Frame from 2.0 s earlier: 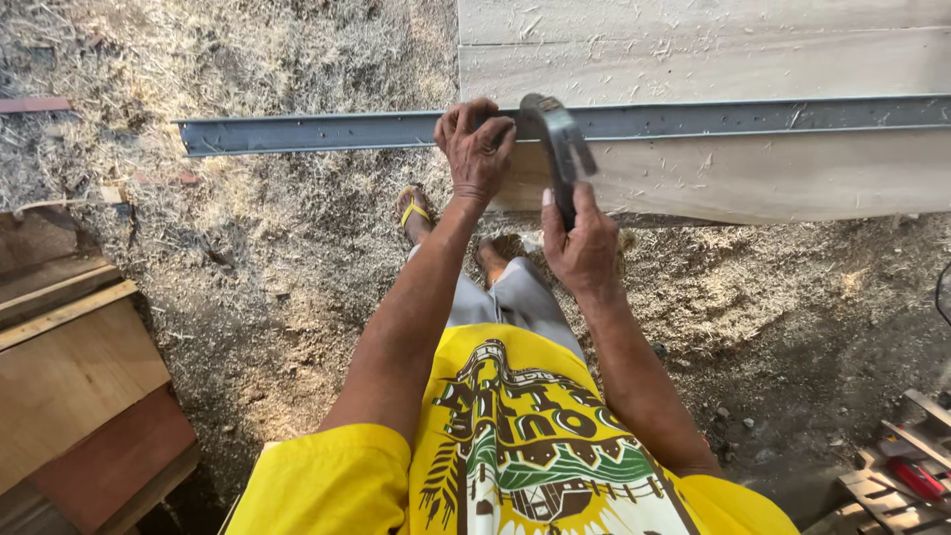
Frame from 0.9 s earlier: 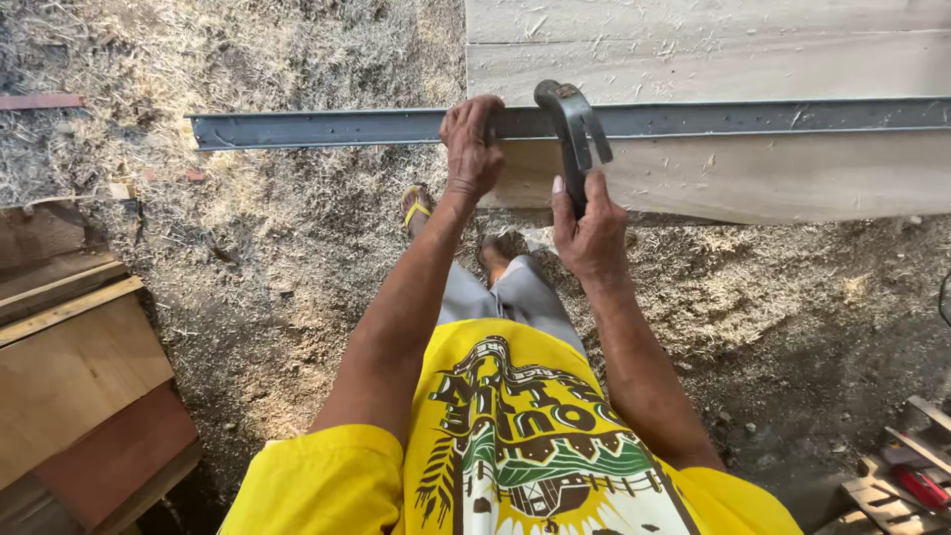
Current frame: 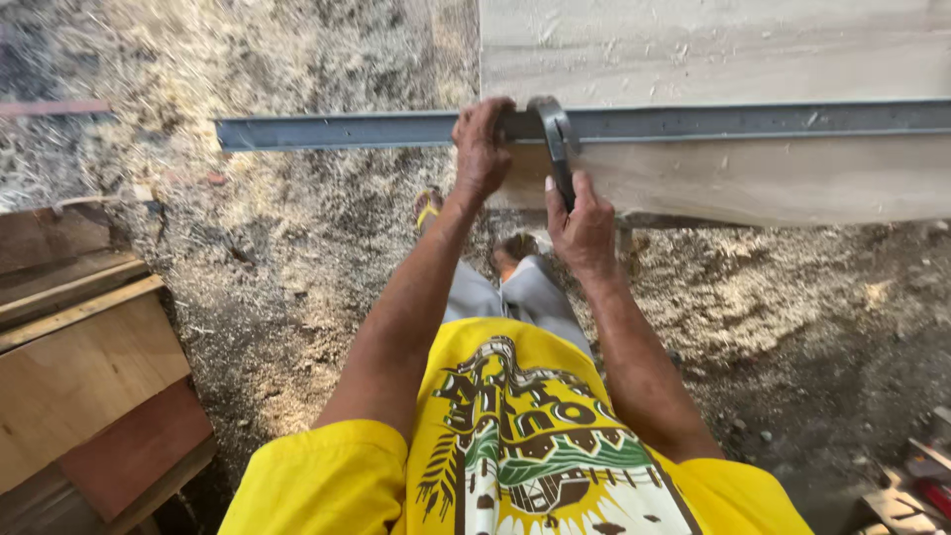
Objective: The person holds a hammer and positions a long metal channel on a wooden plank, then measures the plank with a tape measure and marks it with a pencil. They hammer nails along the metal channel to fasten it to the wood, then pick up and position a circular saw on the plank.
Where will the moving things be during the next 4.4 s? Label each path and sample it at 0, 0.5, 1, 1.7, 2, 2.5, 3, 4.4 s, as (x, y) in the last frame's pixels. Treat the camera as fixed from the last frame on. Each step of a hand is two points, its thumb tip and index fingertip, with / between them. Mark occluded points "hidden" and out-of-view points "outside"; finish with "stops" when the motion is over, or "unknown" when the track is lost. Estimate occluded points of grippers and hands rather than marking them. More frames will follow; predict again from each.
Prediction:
claw hammer with black handle: (559, 159) (564, 156) (572, 162) (596, 175) (617, 214) (724, 280) (873, 358) outside
left hand: (497, 129)/(514, 99) (492, 125)/(514, 97) (491, 130)/(516, 94) (497, 126)/(513, 87) (592, 190)/(593, 177) (726, 273)/(704, 262) (860, 354)/(848, 339) outside
right hand: (550, 182)/(566, 181) (553, 185)/(565, 188) (557, 195)/(571, 182) (574, 191)/(585, 202) (595, 228)/(601, 233) (722, 316)/(744, 292) (881, 371)/(879, 361) outside

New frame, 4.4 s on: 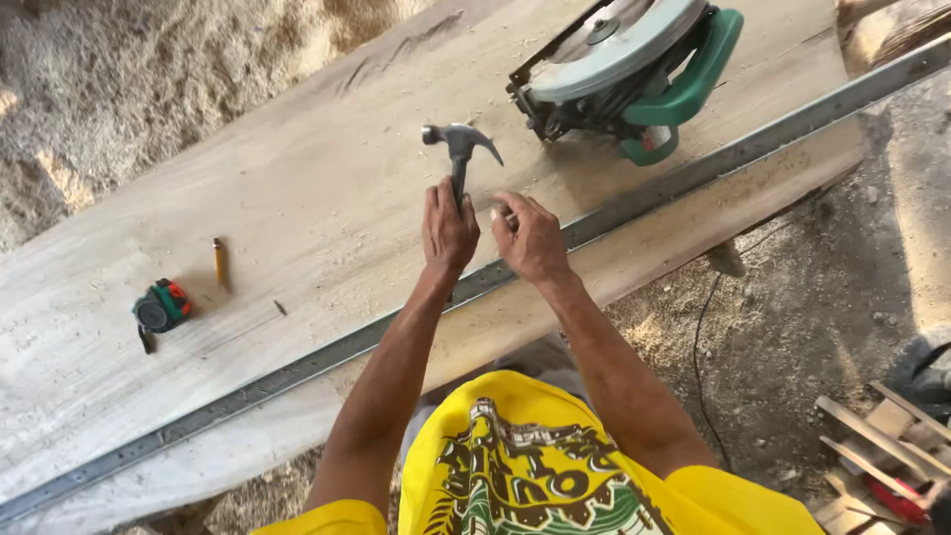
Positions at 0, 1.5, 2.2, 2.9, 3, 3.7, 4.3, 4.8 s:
green circular saw with cord: (624, 71) (623, 66) (624, 77) (618, 69) (617, 68) (624, 76) (618, 110) (641, 99)
left hand: (465, 197)/(452, 177) (589, 62)/(586, 92) (566, 138)/(528, 148) (528, 127)/(531, 127) (521, 132)/(529, 128) (574, 73)/(581, 104) (594, 67)/(578, 92) (615, 112)/(608, 157)
right hand: (495, 213)/(496, 196) (623, 149)/(631, 117) (681, 91)/(694, 101) (577, 165)/(580, 122) (581, 161)/(580, 122) (665, 83)/(730, 64) (645, 140)/(674, 145) (646, 199)/(638, 194)

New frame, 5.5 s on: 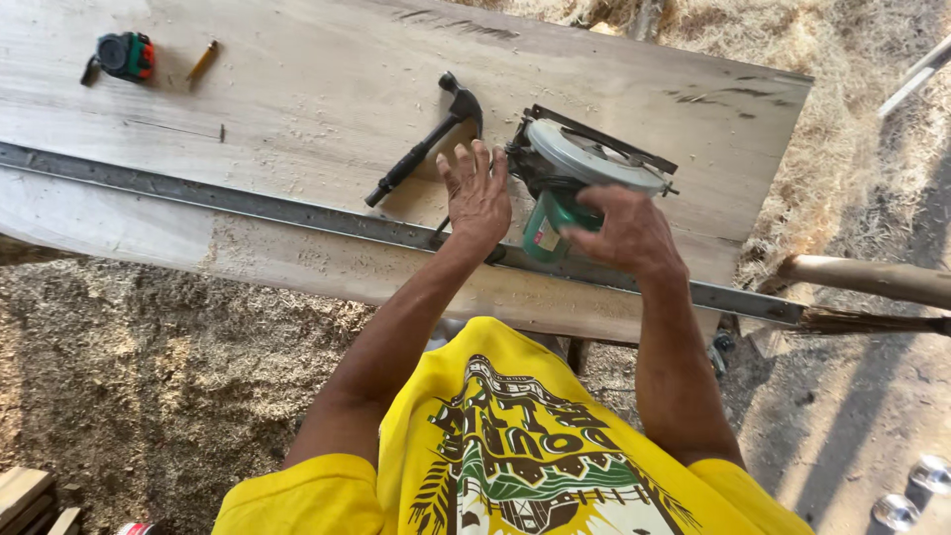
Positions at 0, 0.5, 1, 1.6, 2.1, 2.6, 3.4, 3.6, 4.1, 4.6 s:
green circular saw with cord: (588, 178) (587, 183) (628, 166) (576, 224) (359, 236) (218, 280) (263, 280) (279, 253) (342, 270) (338, 251)
left hand: (496, 195)/(495, 147) (537, 239)/(519, 182) (530, 225)/(525, 149) (536, 343)/(550, 274) (391, 359)/(388, 287) (345, 336)/(361, 290) (342, 332)/(316, 268) (396, 371)/(405, 334) (259, 280)/(200, 237) (279, 354)/(294, 341)
right hand: (567, 238)/(581, 204) (560, 195)/(589, 160) (631, 173)/(650, 178) (634, 221)/(614, 202) (401, 226)/(389, 207) (249, 249)/(224, 249) (345, 260)/(315, 269) (354, 249)/(328, 243) (403, 253)/(388, 246) (381, 240)/(375, 230)

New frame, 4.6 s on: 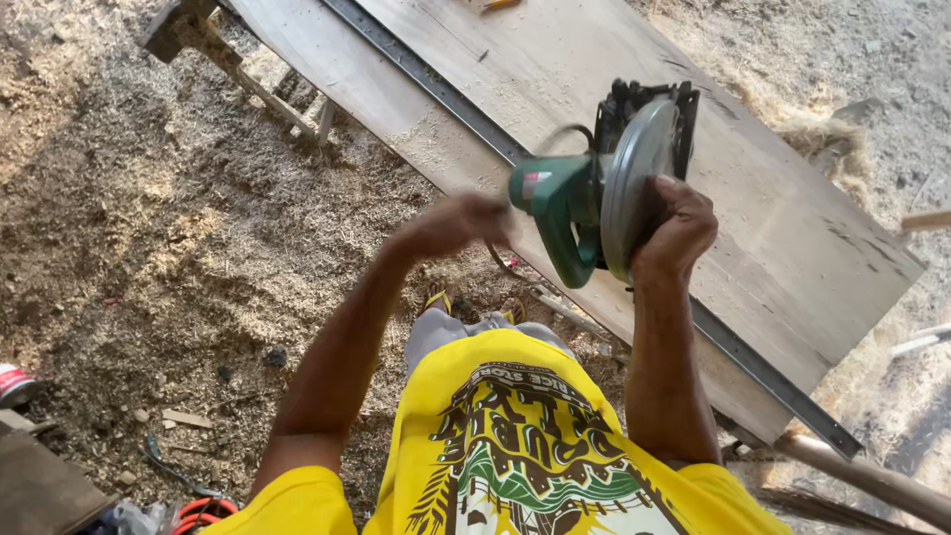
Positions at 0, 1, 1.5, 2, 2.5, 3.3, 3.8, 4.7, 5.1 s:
claw hammer with black handle: (634, 157) (634, 157) (634, 157) (634, 157) (634, 157) (634, 157) (623, 152) (534, 126) (476, 189)
green circular saw with cord: (612, 178) (626, 198) (637, 217) (720, 235) (725, 227) (726, 245) stops
left hand: (507, 231)/(510, 232) (539, 294)/(529, 296) (539, 245)/(559, 177) (567, 275)/(559, 268) (598, 260)/(592, 236) (561, 168)/(552, 167) (496, 94)/(489, 84) (468, 60)/(475, 54) (439, 80)/(442, 79)
right hand: (678, 182)/(669, 175) (694, 203)/(683, 199) (722, 226)/(700, 218) (791, 251)/(784, 243) (784, 229)/(782, 231) (620, 153)/(652, 165) (590, 134)/(592, 147) (499, 147)/(508, 158) (451, 204)/(462, 209)

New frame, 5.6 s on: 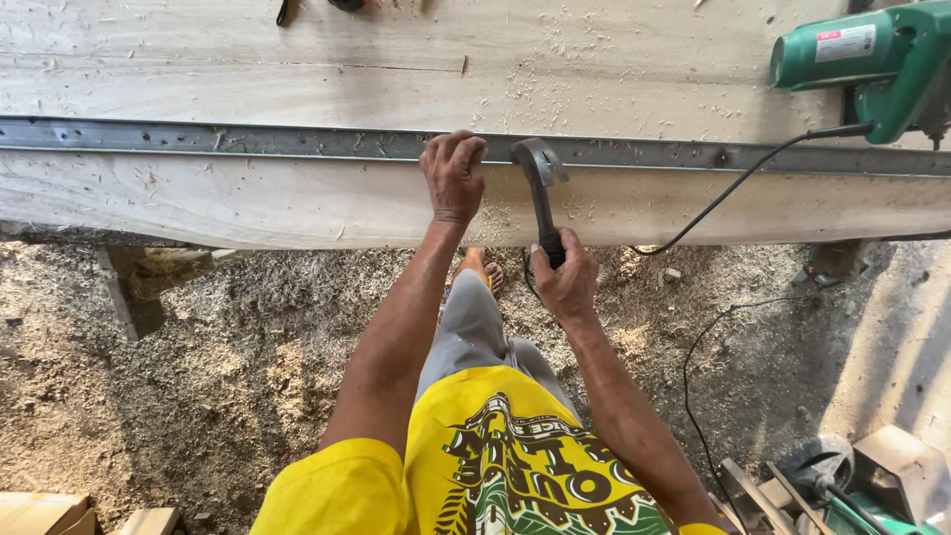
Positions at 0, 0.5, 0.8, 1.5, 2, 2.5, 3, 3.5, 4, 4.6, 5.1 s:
claw hammer with black handle: (541, 205) (529, 199) (520, 196) (512, 190) (514, 190) (517, 182) (519, 179) (510, 190) (508, 186) (513, 190) (543, 89)
left hand: (487, 142)/(484, 137) (487, 150)/(484, 145) (487, 154)/(484, 147) (485, 155)/(485, 147) (487, 153)/(487, 146) (487, 150)/(487, 148) (488, 148)/(489, 145) (473, 158)/(471, 127) (474, 158)/(472, 123) (473, 161)/(473, 122) (480, 109)/(466, 87)
right hand: (538, 245)/(544, 238) (525, 237)/(535, 234) (522, 223)/(525, 229) (515, 221)/(520, 227) (519, 218)/(526, 226) (524, 212)/(530, 222) (528, 209)/(534, 220) (517, 213)/(522, 220) (514, 211)/(520, 219) (522, 215)/(530, 225) (553, 125)/(568, 134)

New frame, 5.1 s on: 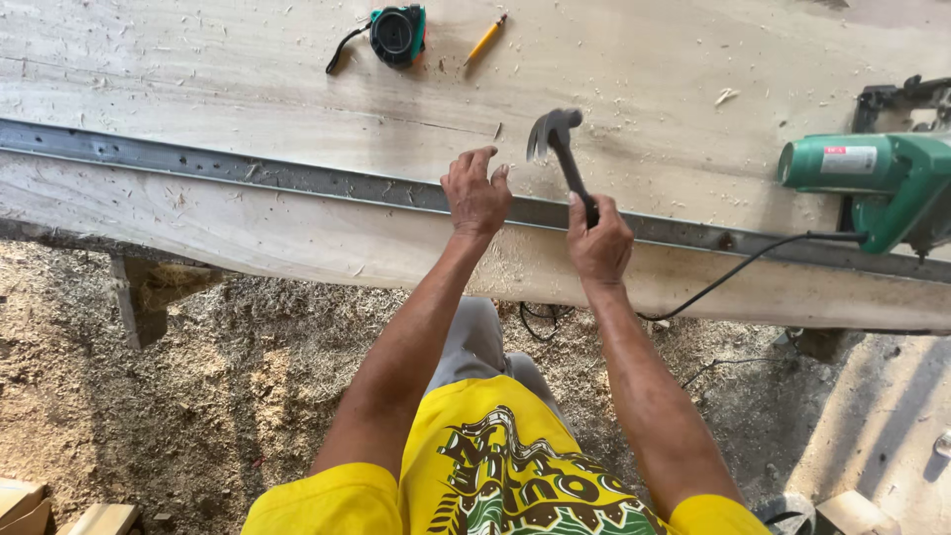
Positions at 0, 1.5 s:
claw hammer with black handle: (572, 175) (743, 93)
green circular saw with cord: (886, 175) (931, 169)
left hand: (505, 169)/(495, 148) outside
right hand: (573, 197)/(585, 204) (909, 204)/(877, 204)

